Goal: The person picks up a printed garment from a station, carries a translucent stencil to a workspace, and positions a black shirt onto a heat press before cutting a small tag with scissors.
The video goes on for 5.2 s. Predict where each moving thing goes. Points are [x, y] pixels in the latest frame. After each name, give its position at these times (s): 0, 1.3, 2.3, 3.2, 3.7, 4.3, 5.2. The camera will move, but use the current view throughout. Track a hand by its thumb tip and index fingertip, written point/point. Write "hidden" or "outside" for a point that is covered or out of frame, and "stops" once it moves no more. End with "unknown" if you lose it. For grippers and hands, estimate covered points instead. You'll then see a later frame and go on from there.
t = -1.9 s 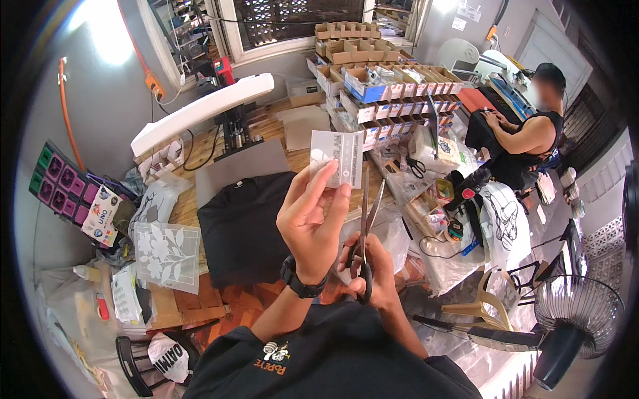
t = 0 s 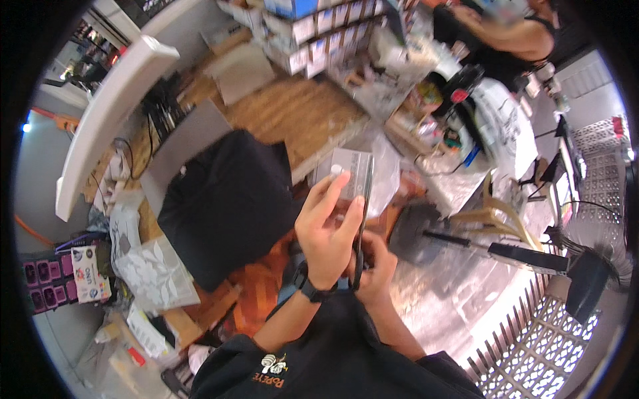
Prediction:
small translucent printed tag: [352, 178] [347, 213] [300, 239] [346, 228] [244, 238] [253, 206] [308, 111]
large black-handled scissors: [359, 244] [368, 209] [345, 232] [403, 241] [284, 218] [298, 208] [383, 217]
left hand: [356, 201]/[346, 172] [340, 217]/[339, 215] [298, 238]/[301, 237] [354, 231]/[352, 223] [253, 247]/[251, 234] [269, 223]/[262, 199] [362, 141]/[327, 90]
right hand: [341, 252]/[353, 233] [363, 209]/[369, 201] [339, 236]/[335, 238] [412, 242]/[392, 240] [275, 240]/[280, 224] [278, 228]/[289, 206] [356, 254]/[354, 201]

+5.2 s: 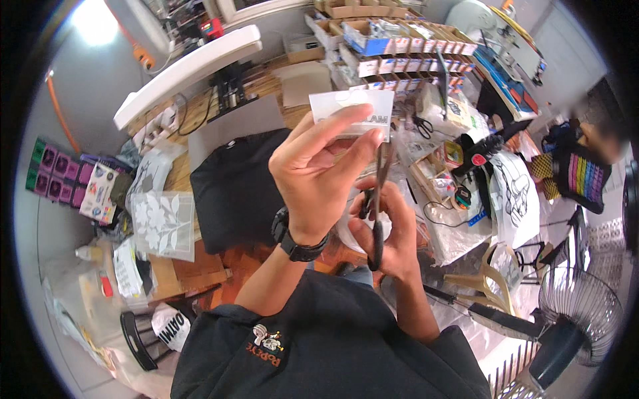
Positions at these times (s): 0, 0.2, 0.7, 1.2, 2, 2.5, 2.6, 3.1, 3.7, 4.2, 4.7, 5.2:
small translucent printed tag: [351, 115] [365, 93] [355, 63] [365, 61] [433, 144] [407, 180] [395, 191] [371, 216] [408, 218] [420, 208] [384, 178] [368, 172]
large black-handled scissors: [377, 204] [388, 177] [357, 121] [363, 113] [439, 200] [411, 215] [402, 214] [401, 215] [434, 216] [446, 205] [392, 210] [373, 204]
left hand: [374, 140]/[364, 107] [381, 119]/[374, 78] [365, 84]/[364, 53] [371, 82]/[374, 53] [441, 162]/[438, 138] [412, 191]/[409, 177] [401, 200]/[398, 189] [375, 221]/[373, 194] [394, 221]/[392, 215] [416, 207]/[417, 197] [388, 190]/[385, 175] [374, 184]/[367, 169]
right hand: [351, 224]/[361, 189] [362, 203]/[370, 187] [338, 152]/[352, 143] [344, 145]/[356, 138] [418, 211]/[421, 207] [400, 223]/[400, 224] [391, 225]/[392, 228] [387, 226]/[393, 226] [415, 220]/[424, 222] [424, 213]/[430, 211] [375, 235]/[380, 227] [359, 229]/[365, 217]

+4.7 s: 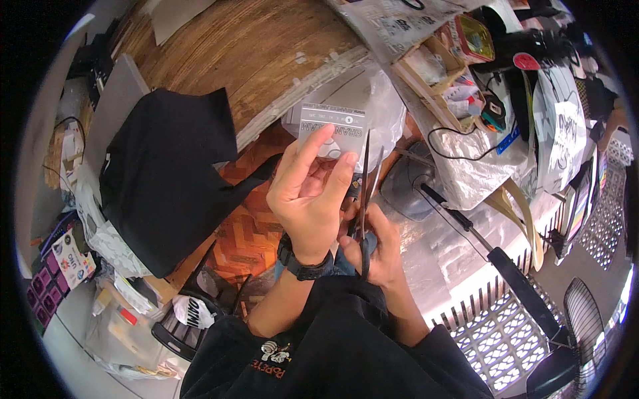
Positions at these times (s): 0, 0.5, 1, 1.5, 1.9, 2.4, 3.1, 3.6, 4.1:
small translucent printed tag: [332, 133] [289, 132] [313, 134] [333, 134] [338, 135] [319, 126] [289, 274] [293, 237] [315, 211]
large black-handled scissors: [363, 207] [326, 204] [342, 200] [352, 199] [356, 194] [373, 168] [292, 24] [298, 18] [298, 18]
left hand: [348, 159]/[331, 128] [309, 158]/[284, 125] [331, 162]/[306, 126] [347, 161]/[327, 127] [353, 159]/[336, 129] [334, 140]/[318, 123] [296, 278]/[287, 272] [296, 247]/[291, 237] [299, 222]/[305, 211]
right hand: [340, 242]/[349, 216] [310, 235]/[316, 207] [323, 226]/[332, 206] [332, 222]/[342, 205] [338, 217]/[347, 204] [363, 174]/[374, 169] [313, 35]/[311, 28] [334, 223]/[334, 216] [320, 215]/[322, 216]

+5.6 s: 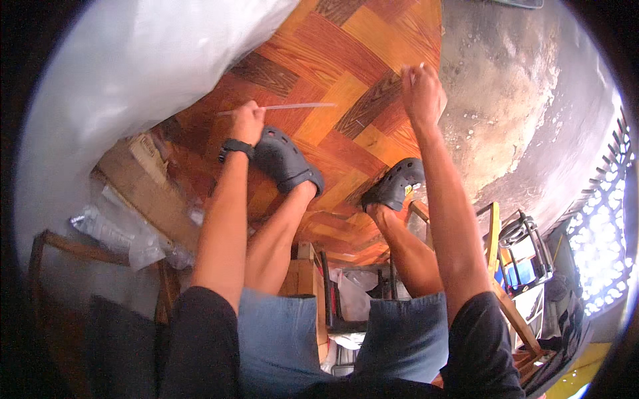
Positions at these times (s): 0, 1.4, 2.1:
right hand: [406, 69]/[414, 74] outside/[394, 398] unknown

